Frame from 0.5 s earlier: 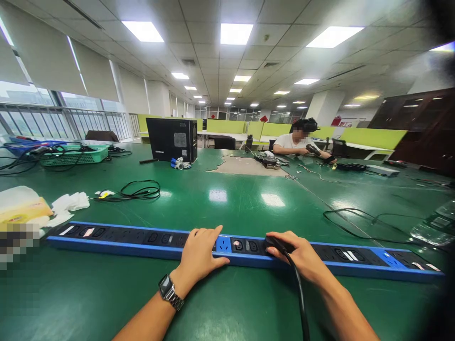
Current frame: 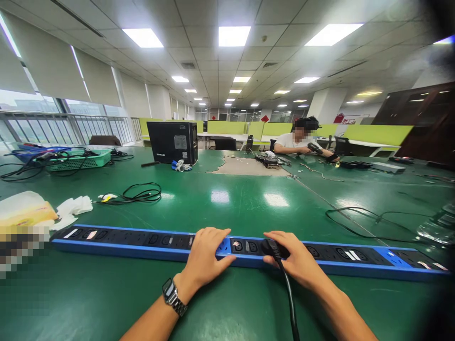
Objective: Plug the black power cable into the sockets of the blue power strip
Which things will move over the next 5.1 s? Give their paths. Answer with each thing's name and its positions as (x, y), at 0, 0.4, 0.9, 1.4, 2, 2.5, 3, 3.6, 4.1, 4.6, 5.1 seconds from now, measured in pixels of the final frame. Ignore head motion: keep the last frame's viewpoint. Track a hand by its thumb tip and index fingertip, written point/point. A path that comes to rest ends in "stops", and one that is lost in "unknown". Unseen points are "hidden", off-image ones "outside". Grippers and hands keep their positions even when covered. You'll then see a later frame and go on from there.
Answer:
black power cable with plug: (277, 258) (279, 260) (190, 233) (173, 256) (173, 250) (245, 246) (226, 255) (207, 246) (163, 259) (173, 257) (190, 246)
left hand: (233, 258)/(233, 233) (271, 254)/(277, 240) (197, 220)/(196, 212) (184, 242)/(187, 233) (176, 249)/(182, 224) (187, 254)/(182, 225) (189, 248)/(184, 227) (210, 228)/(211, 219) (180, 239)/(185, 228) (181, 247)/(183, 224) (176, 251)/(174, 221)
right hand: (263, 257)/(262, 235) (273, 257)/(264, 231) (261, 261)/(262, 233) (261, 262)/(262, 234) (176, 245)/(172, 229) (231, 237)/(231, 229) (219, 248)/(218, 236) (225, 258)/(230, 233) (224, 259)/(228, 235) (213, 256)/(219, 233) (189, 233)/(189, 222)

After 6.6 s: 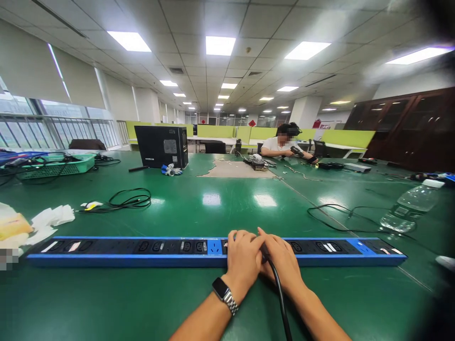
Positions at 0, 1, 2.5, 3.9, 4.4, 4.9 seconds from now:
black power cable with plug: (271, 264) (218, 261) (216, 258) (273, 255) (268, 260) (269, 262)
left hand: (259, 251)/(269, 240) (208, 250)/(220, 238) (203, 252)/(214, 235) (204, 229)/(200, 244) (216, 238)/(216, 247) (264, 242)/(273, 235)
right hand: (264, 258)/(256, 230) (247, 259)/(254, 238) (222, 262)/(220, 238) (261, 247)/(260, 236) (252, 249)/(260, 234) (267, 254)/(261, 238)

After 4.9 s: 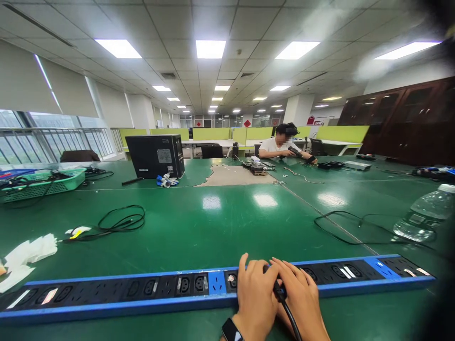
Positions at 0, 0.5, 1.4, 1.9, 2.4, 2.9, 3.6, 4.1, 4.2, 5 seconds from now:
black power cable with plug: (282, 299) (207, 295) (266, 284) (280, 296) (278, 297) (243, 268) (219, 296) (291, 286) (288, 289) (280, 295)
left hand: (274, 275)/(284, 266) (220, 277)/(225, 260) (223, 302)/(216, 256) (224, 302)/(220, 262) (270, 288)/(275, 273) (235, 257)/(242, 242) (209, 298)/(219, 256) (219, 306)/(219, 261) (218, 305)/(218, 262) (271, 279)/(277, 268)
right hand: (277, 285)/(269, 264) (257, 295)/(269, 263) (248, 269)/(249, 257) (264, 282)/(260, 267) (273, 289)/(266, 258) (261, 293)/(264, 262) (220, 293)/(215, 271) (273, 275)/(269, 261) (269, 278)/(266, 263) (272, 290)/(266, 264)

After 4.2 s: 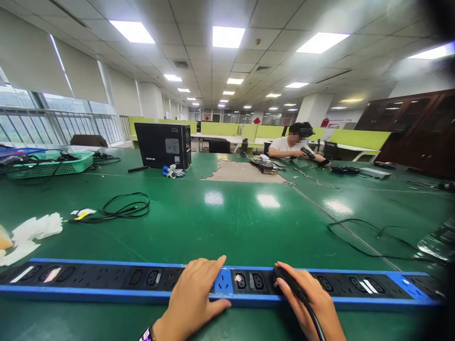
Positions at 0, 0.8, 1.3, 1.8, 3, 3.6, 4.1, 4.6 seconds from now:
black power cable with plug: (302, 296) (291, 302) (216, 294) (223, 294) (289, 301) (293, 308) (269, 272) (224, 296)
left hand: (222, 304)/(225, 259) (284, 284)/(291, 273) (213, 281)/(224, 260) (210, 297)/(225, 253) (223, 296)/(227, 257) (282, 293)/(289, 277) (261, 253)/(271, 239) (225, 286)/(234, 270)
right hand: (280, 282)/(277, 265) (280, 293)/(275, 266) (267, 298)/(276, 264) (230, 296)/(228, 264) (272, 290)/(273, 266) (285, 298)/(278, 267) (267, 297)/(277, 265) (264, 300)/(272, 267)

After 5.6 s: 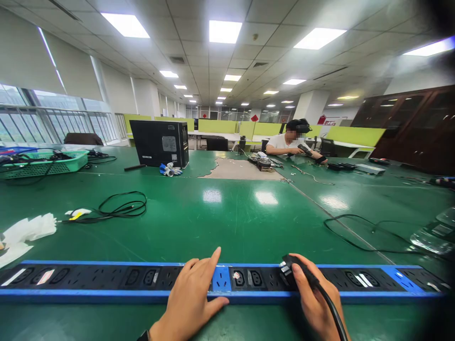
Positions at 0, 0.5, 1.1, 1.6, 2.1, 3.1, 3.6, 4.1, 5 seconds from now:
black power cable with plug: (313, 281) (291, 294) (289, 302) (226, 280) (224, 297) (309, 293) (287, 289) (287, 297) (264, 271)
left hand: (220, 297)/(221, 248) (220, 295)/(223, 250) (279, 294)/(284, 273) (227, 263)/(234, 247) (218, 285)/(227, 269) (222, 300)/(225, 251) (221, 296)/(226, 253) (222, 296)/(225, 254) (248, 253)/(262, 240)
right hand: (292, 268)/(286, 258) (273, 282)/(272, 266) (276, 292)/(277, 260) (269, 295)/(279, 260) (259, 299)/(268, 262) (287, 276)/(290, 269) (270, 279)/(272, 266) (274, 288)/(270, 268) (265, 297)/(274, 262)

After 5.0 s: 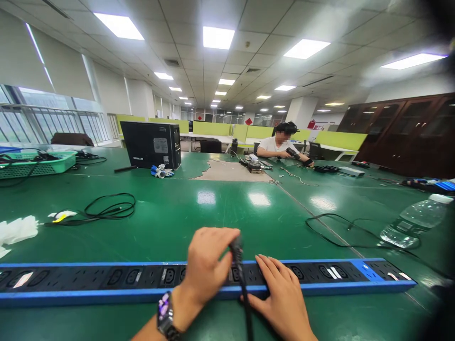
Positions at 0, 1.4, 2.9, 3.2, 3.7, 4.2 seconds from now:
black power cable with plug: (239, 265) (226, 280) (266, 293) (266, 294) (196, 261) (201, 292)
left hand: (226, 250)/(238, 236) (198, 287)/(205, 248) (258, 286)/(265, 266) (255, 279)/(266, 269) (204, 245)/(205, 231) (201, 279)/(210, 265)
right hand: (246, 292)/(255, 259) (218, 270)/(218, 255) (255, 286)/(257, 258) (251, 289)/(254, 261) (246, 292)/(254, 260) (243, 293)/(249, 259)

